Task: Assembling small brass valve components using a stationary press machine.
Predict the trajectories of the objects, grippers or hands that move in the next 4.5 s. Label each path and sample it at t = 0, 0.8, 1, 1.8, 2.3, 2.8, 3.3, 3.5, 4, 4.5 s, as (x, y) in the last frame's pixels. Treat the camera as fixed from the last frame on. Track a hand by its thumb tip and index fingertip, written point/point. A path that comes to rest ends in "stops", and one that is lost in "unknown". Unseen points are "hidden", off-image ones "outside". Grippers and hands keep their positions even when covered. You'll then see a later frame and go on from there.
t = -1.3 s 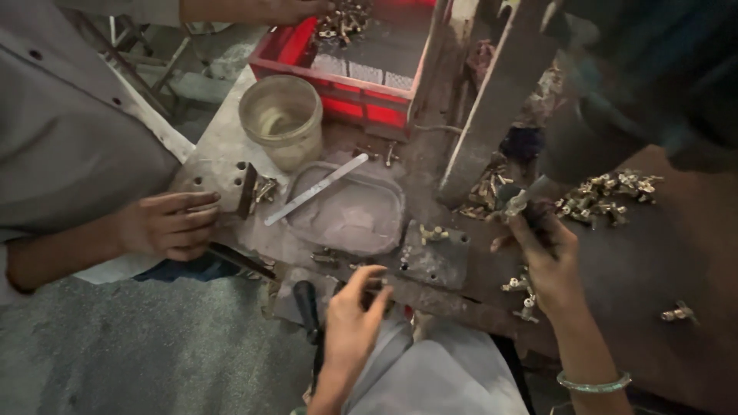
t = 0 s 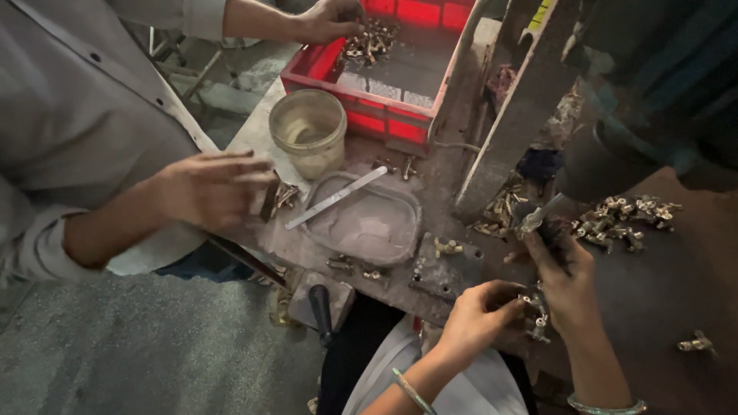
small brass valve: (532, 303) hidden hidden (601, 327) stops
small brass valve: hidden hidden hidden hidden hidden hidden hidden hidden (368, 262) (401, 267)
left hand: (520, 304)/(523, 291) (584, 331)/(588, 319) (616, 318)/(623, 304) (543, 341)/(552, 329) (436, 330)/(445, 308) (342, 287)/(333, 264) (332, 274)/(336, 260) (332, 275)/(339, 262) (363, 277)/(368, 260) (490, 306)/(502, 280)

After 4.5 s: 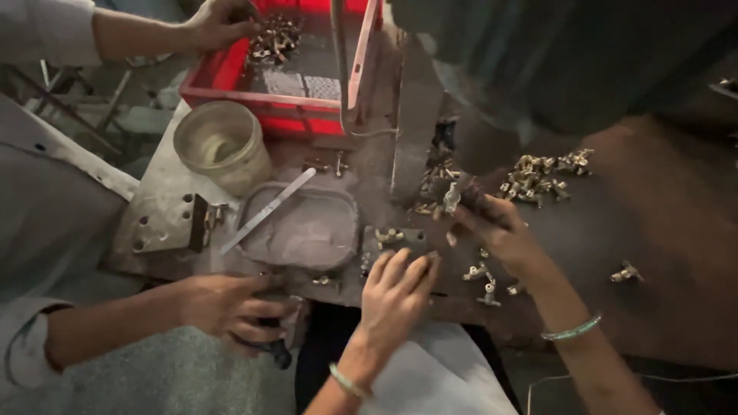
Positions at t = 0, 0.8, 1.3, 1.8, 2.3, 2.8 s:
small brass valve: (337, 265) (393, 260) stops
dark rag with brass valve: (466, 201) (462, 194) (468, 207) (467, 210) (471, 205) (503, 218)
left hand: (428, 282)/(432, 255) (475, 242)/(485, 236) (342, 254)/(347, 244) (337, 244)/(337, 235) (371, 286)/(365, 274) (392, 275)/(382, 267)
right hand: (457, 214)/(447, 207) (456, 215)/(449, 211) (456, 216)/(447, 211) (455, 217)/(445, 212) (459, 211)/(454, 199) (488, 220)/(490, 207)

